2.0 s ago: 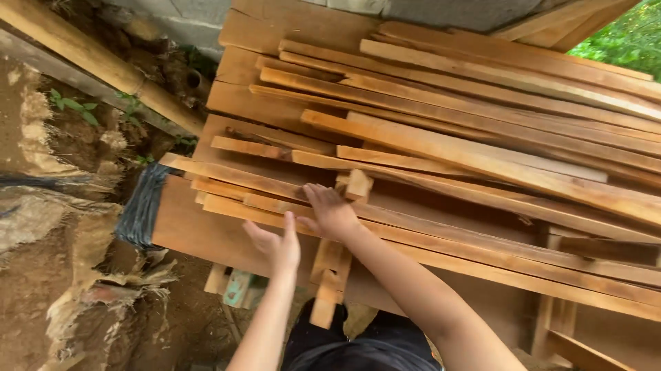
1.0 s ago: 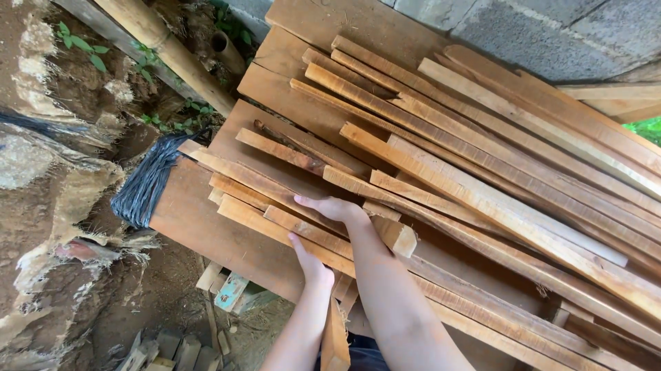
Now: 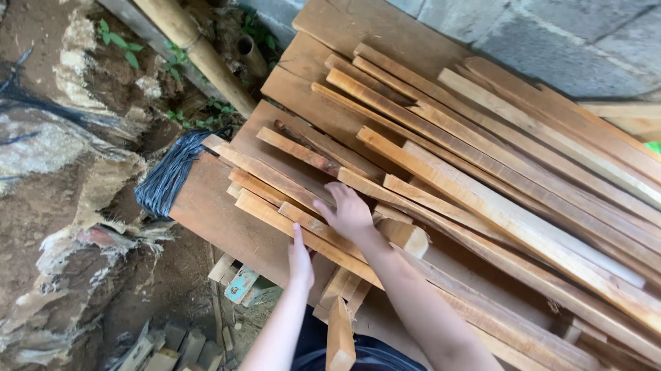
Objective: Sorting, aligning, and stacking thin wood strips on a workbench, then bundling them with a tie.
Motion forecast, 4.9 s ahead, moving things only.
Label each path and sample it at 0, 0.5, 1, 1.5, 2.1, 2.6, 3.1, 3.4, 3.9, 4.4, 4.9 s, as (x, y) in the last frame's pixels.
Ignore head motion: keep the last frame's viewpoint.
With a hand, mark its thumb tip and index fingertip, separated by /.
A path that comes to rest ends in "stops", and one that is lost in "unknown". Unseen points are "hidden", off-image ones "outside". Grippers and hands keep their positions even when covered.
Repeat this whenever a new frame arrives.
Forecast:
bundle of long wood strips: (439, 299) (465, 320) (464, 315) (466, 314) (462, 312) (468, 316) (474, 343) (474, 339) (478, 333) (496, 352) (523, 361)
left hand: (293, 225)/(294, 238) (316, 350)/(319, 355) (451, 300)/(422, 304) (439, 292)/(421, 290) (430, 280)/(418, 277) (444, 287)/(418, 295) outside/(492, 320) (462, 360)/(488, 314) (465, 354)/(495, 310) outside/(542, 353) outside/(529, 361)
right hand: (315, 204)/(325, 189) (440, 338)/(485, 304) (459, 315)/(469, 294) (461, 304)/(458, 292) (449, 295)/(448, 286) (460, 301)/(468, 281) outside outside/(521, 356) outside/(513, 351) outside outside

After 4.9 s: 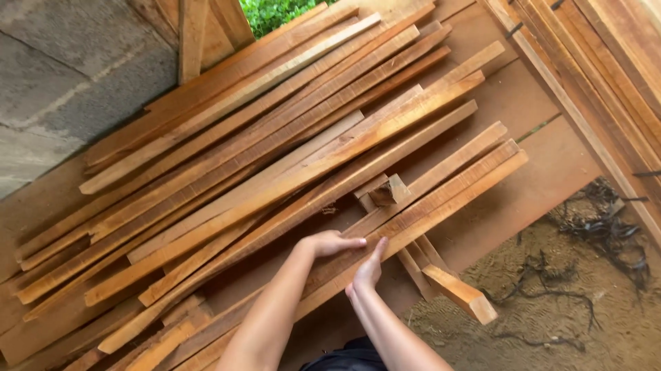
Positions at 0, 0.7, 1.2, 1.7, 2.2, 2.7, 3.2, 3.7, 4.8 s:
bundle of long wood strips: (315, 276) (306, 281) (296, 296) (295, 300) (289, 293) (279, 304) (263, 303) (281, 297) (244, 315)
left hand: (365, 244)/(346, 249) (312, 309)/(307, 295) (220, 344)/(253, 325) (218, 341)/(242, 323) (215, 343)/(246, 326) outside outside outside outside
right hand: (386, 238)/(370, 251) (366, 244)/(362, 260) (276, 359)/(260, 293) (286, 345)/(261, 295) (282, 346)/(256, 293) outside outside outside/(132, 370) outside

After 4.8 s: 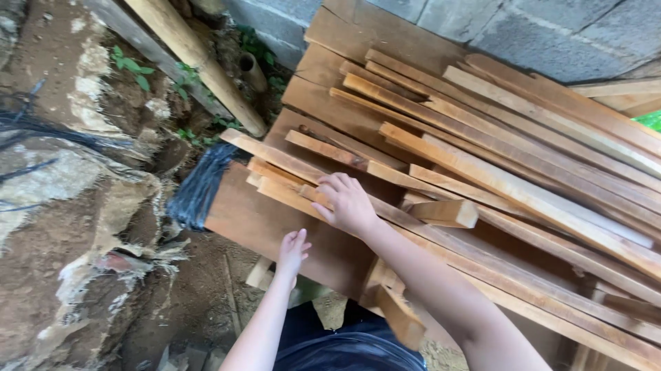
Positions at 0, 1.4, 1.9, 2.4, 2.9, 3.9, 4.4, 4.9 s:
black plastic tie strand: hidden hidden hidden (214, 205) (241, 185) (350, 186) (343, 190) (362, 186)
left hand: (303, 229)/(299, 233) (178, 184)/(176, 184) (193, 194)/(185, 187) (195, 197)/(184, 189) (203, 201)/(189, 191) (297, 193)/(312, 187) (366, 213)/(361, 222) (295, 225)/(301, 224)
right hand: (314, 207)/(317, 192) (205, 179)/(204, 186) (208, 191)/(214, 192) (214, 193)/(218, 191) (244, 194)/(240, 193) (360, 195)/(350, 197) (351, 204)/(347, 195) (351, 172)/(345, 167)

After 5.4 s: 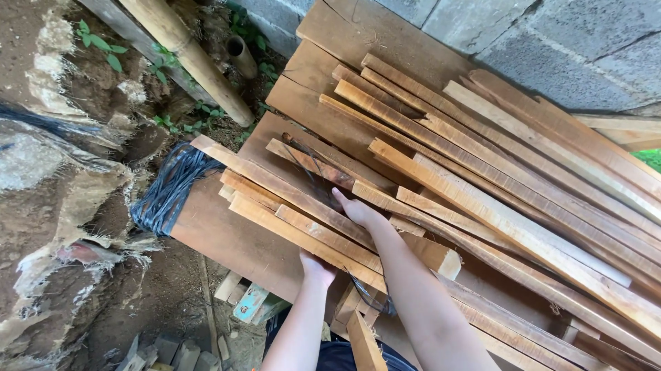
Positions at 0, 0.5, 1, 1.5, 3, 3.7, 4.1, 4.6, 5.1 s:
bundle of long wood strips: (449, 307) (449, 307) (444, 310) (453, 318) (455, 324) stops
black plastic tie strand: (336, 206) (368, 297) (349, 285) (343, 272) (358, 271) (351, 228) (355, 219) (358, 215) (355, 221)
left hand: (294, 240)/(316, 233) (301, 238)/(315, 236) (313, 259)/(324, 257) (327, 267)/(327, 268) (346, 282)/(357, 279) (366, 302)/(373, 293) (373, 246)/(382, 248) (368, 232)/(377, 235) (364, 233)/(377, 235)
right hand: (336, 191)/(344, 208) (332, 200)/(349, 212) (366, 250)/(368, 230) (380, 259)/(378, 245) (381, 272)/(370, 254) (370, 226)/(364, 224) (373, 215)/(365, 214) (382, 235)/(373, 214) (366, 236)/(361, 236)

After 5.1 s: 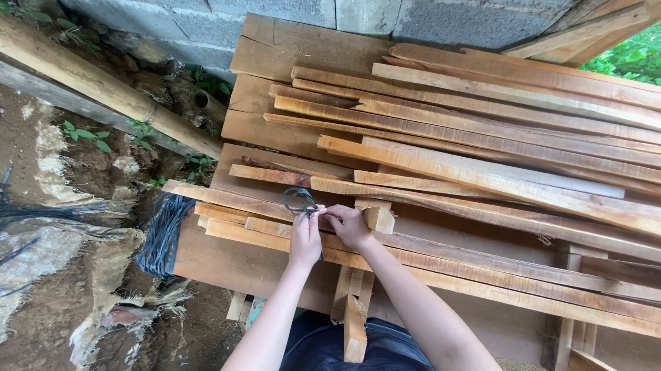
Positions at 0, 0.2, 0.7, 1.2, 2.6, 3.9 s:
black plastic tie strand: (308, 207) (312, 212) (322, 195) (328, 205) (320, 221) (325, 222)
left hand: (314, 215)/(329, 212) (315, 227)/(327, 226) (331, 197)/(334, 194) (331, 203)/(327, 203) (320, 223)/(321, 222) (324, 216)/(317, 234)
right hand: (327, 217)/(322, 218) (326, 215)/(323, 215) (328, 210)/(323, 209) (332, 206)/(327, 213) (330, 221)/(328, 227) (330, 200)/(328, 207)

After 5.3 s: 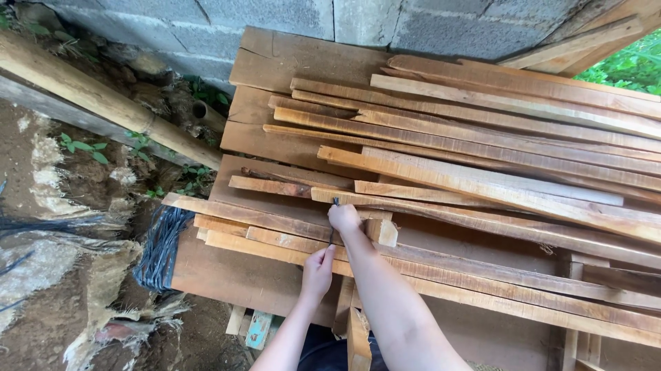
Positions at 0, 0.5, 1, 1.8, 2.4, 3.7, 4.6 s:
black plastic tie strand: (333, 235) (335, 222) (334, 223) (333, 221) (333, 224) (336, 237) (340, 225)
left hand: (333, 247)/(331, 268) (334, 221)/(328, 233) (336, 224)/(330, 238) (336, 226)/(333, 239) (334, 221)/(334, 236) (330, 270)/(333, 290) (306, 192)/(303, 194)
right hand: (333, 208)/(340, 214) (338, 199)/(329, 208) (340, 201)/(336, 208) (337, 205)/(333, 213) (340, 200)/(338, 209) (340, 199)/(336, 204) (335, 198)/(339, 199)

